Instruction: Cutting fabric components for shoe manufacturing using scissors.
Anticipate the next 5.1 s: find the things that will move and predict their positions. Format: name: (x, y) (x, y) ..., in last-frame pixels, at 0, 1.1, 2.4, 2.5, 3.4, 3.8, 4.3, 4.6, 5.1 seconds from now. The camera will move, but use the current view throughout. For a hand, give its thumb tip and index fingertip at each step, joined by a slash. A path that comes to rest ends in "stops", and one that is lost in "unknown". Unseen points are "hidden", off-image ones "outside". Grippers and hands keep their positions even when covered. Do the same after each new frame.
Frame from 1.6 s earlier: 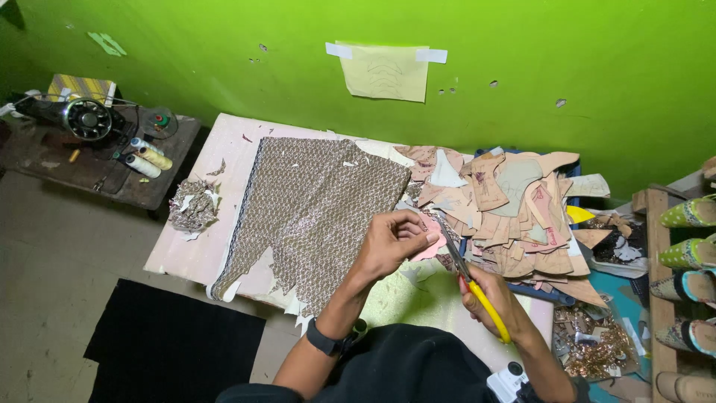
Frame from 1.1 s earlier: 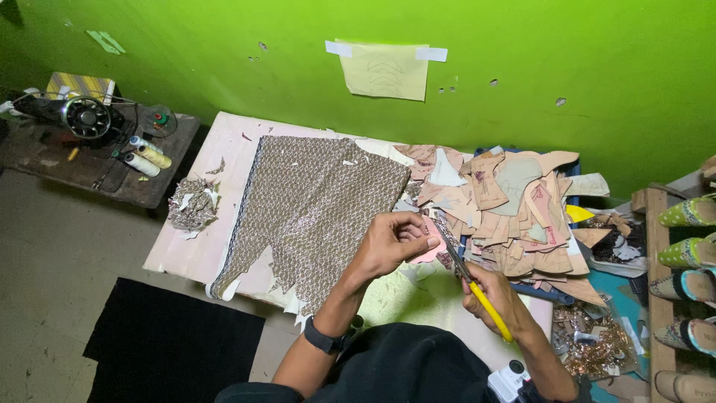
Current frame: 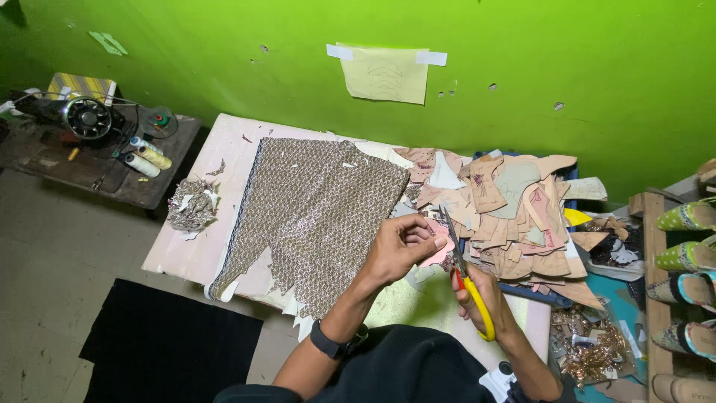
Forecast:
scissors with yellow and red handles: (463, 275) (486, 252) (465, 282) (464, 282) (467, 284) (466, 281) (482, 258) (482, 246) (485, 242)
small pink pattern template: (439, 243) (446, 264) (434, 249) (434, 249) (434, 251) (444, 253) (441, 246) stops
small patterned fabric cutout: (446, 251) (446, 267) (444, 245) (444, 244) (444, 249) (450, 247) hidden hidden hidden
left hand: (442, 240)/(439, 238) (446, 268)/(441, 263) (435, 241)/(432, 235) (434, 240)/(430, 236) (436, 243)/(433, 238) (445, 247)/(442, 240) (441, 237)/(439, 233) (440, 230)/(440, 224) (436, 231)/(433, 226)
right hand: (461, 297)/(458, 288) (454, 264)/(469, 257) (457, 292)/(452, 287) (459, 293)/(457, 292) (459, 296)/(463, 297) (466, 293)/(454, 289) (453, 278)/(463, 261) (444, 259)/(465, 247) (446, 250)/(462, 243)

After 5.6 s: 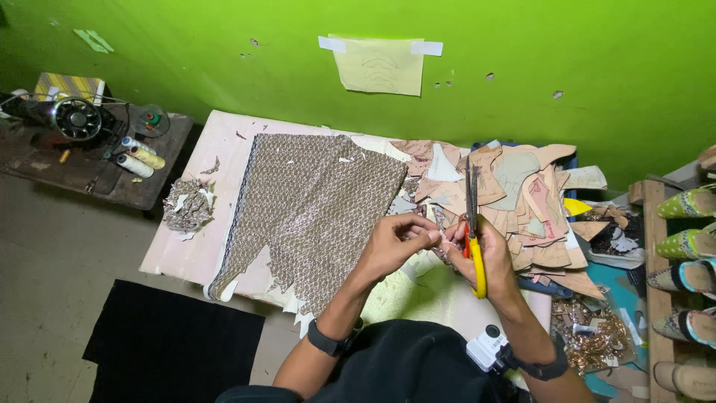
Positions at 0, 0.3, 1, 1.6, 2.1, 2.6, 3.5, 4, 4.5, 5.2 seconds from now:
scissors with yellow and red handles: (473, 235) (476, 234) (487, 236) (490, 239) (493, 239) (496, 297) (480, 309) stops
small pink pattern template: (444, 238) (442, 240) (441, 245) (444, 244) (437, 250) (401, 240) (406, 265) stops
small patterned fabric cutout: (442, 247) (441, 249) (443, 253) (445, 253) (442, 257) (407, 248) (410, 274) stops
left hand: (434, 234)/(437, 231) (432, 239)/(432, 235) (434, 246)/(436, 239) (434, 247)/(435, 238) (430, 270)/(445, 242) (388, 253)/(413, 234) (386, 277)/(422, 265) (386, 277)/(423, 267) stops
right hand: (445, 245)/(458, 238) (445, 244)/(462, 238) (453, 245)/(470, 240) (458, 246)/(471, 242) (458, 250)/(473, 245) (491, 317)/(495, 314) (486, 337)/(478, 318) (493, 334)/(479, 319) (494, 339)/(486, 323) (496, 339)/(475, 324)

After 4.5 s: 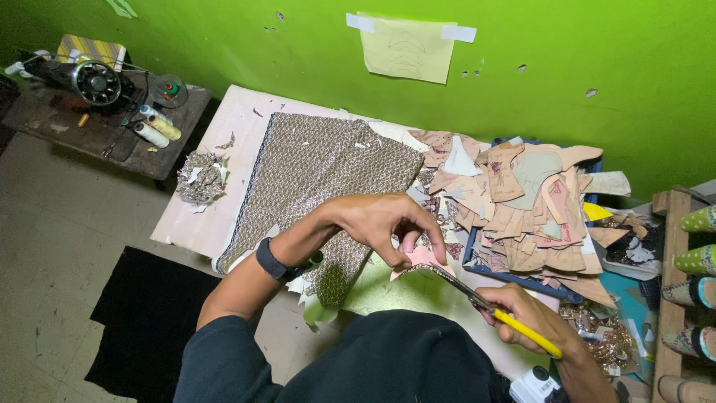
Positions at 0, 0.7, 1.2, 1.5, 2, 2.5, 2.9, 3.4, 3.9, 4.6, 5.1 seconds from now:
scissors with yellow and red handles: (490, 307) (490, 306) (488, 307) (488, 309) (489, 308) (489, 306) (488, 306) (493, 301) (481, 256) (474, 265) (471, 265)
small pink pattern template: (423, 256) (426, 256) (426, 259) (426, 261) (427, 261) (431, 262) (436, 265) (430, 231) (432, 197) (445, 204) (443, 205)
small patterned fabric cutout: (424, 266) (427, 266) (427, 268) (426, 271) (428, 271) (430, 273) (433, 275) (438, 239) (440, 199) (452, 202) (450, 202)
left hand: (398, 265)/(439, 259) (403, 265)/(444, 257) (404, 268)/(445, 260) (404, 271)/(446, 264) (402, 276)/(447, 264) (408, 274)/(451, 267) (410, 278)/(457, 271) (410, 250)/(449, 229) (438, 216)/(435, 180) (447, 217)/(450, 186) (443, 219)/(443, 186)
right hand: (506, 334)/(496, 318) (509, 335)/(485, 318) (515, 335)/(491, 321) (513, 338)/(491, 318) (512, 338)/(491, 317) (515, 336)/(490, 317) (516, 342)/(493, 312) (509, 343)/(485, 306) (460, 277)/(473, 263) (457, 289)/(475, 273) (459, 289)/(472, 273)

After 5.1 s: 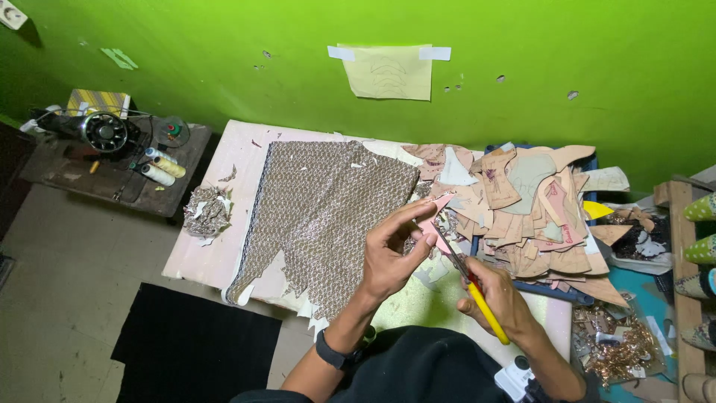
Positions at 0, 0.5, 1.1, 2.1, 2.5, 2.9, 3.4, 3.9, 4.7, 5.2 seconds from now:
small pink pattern template: (432, 224) (434, 226) (435, 230) (446, 239) (447, 242) (449, 242) (450, 241) (450, 236) (453, 248) (455, 254)
small patterned fabric cutout: (439, 221) (441, 221) (441, 223) (452, 237) (454, 240) (456, 241) (459, 240) (459, 236) (463, 251) (465, 256)
left hand: (433, 238)/(430, 205) (437, 241)/(434, 207) (438, 249)/(422, 199) (438, 239)/(434, 228) (442, 242)/(438, 232) (444, 243)/(442, 235) (444, 244)/(444, 238) (444, 244)/(446, 237) (448, 257)/(448, 251) (447, 263)/(445, 257)
right hand: (457, 306)/(472, 287) (461, 308)/(471, 283) (457, 309)/(474, 281) (453, 307)/(475, 269) (453, 306)/(477, 270) (455, 305)/(472, 271) (458, 302)/(459, 256) (457, 300)/(457, 247) (460, 278)/(456, 275) (464, 315)/(460, 283)

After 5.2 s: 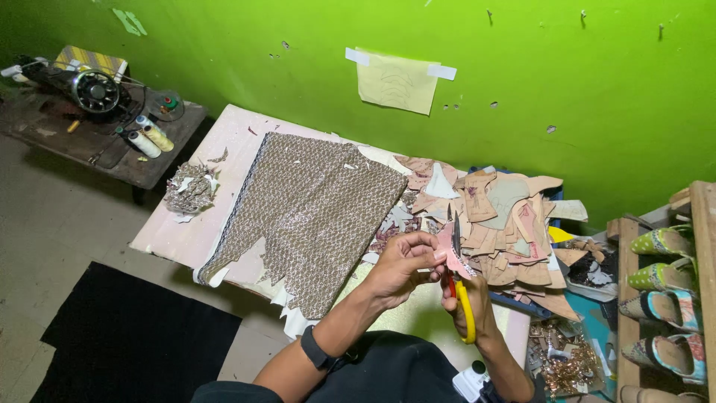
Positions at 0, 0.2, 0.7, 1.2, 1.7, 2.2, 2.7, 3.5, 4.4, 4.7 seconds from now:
scissors with yellow and red handles: (458, 276) (459, 274) (439, 279) (416, 327) (401, 327) stops
small pink pattern template: (447, 247) (448, 247) (393, 241) (352, 286) (282, 315) outside outside (58, 227) (94, 189) (119, 179)
small patterned fabric cutout: (456, 250) (456, 249) hidden hidden hidden outside outside (38, 229) (92, 186) (114, 182)
left hand: (440, 254)/(438, 249) (441, 255)/(439, 250) (386, 243)/(383, 241) (349, 290)/(347, 272) (282, 320)/(278, 316) outside outside (19, 230)/(21, 228) (87, 189)/(91, 186) (113, 182)/(115, 181)
right hand: (450, 302)/(444, 281) (452, 298)/(447, 287) (436, 289)/(453, 281) (424, 342)/(431, 330) (346, 331)/(355, 317) outside/(146, 401) outside (45, 232)/(52, 232) (88, 190)/(93, 195) (114, 182)/(116, 186)

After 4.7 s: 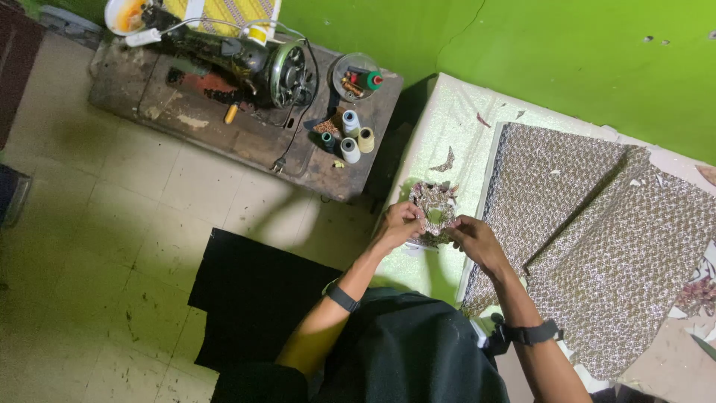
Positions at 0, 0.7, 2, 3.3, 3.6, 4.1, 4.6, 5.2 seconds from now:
small pink pattern template: (452, 227) (464, 222) (494, 305) outside (657, 367) (680, 342) outside outside
small patterned fabric cutout: (434, 225) (418, 205) hidden hidden hidden hidden hidden hidden
large brown patterned fabric sheet: (582, 237) (582, 237) (582, 237) (576, 231) (565, 225) (571, 227) (579, 219) (582, 228)
left hand: (422, 221)/(421, 218) (404, 204)/(400, 195) (492, 315)/(495, 307) (650, 380)/(647, 369) (647, 342)/(636, 332) (664, 340)/(644, 331) outside/(691, 314) outside
right hand: (448, 232)/(448, 236) (467, 213)/(464, 208) (504, 310)/(501, 301) outside (654, 367)/(645, 365) (678, 346)/(676, 351) outside outside

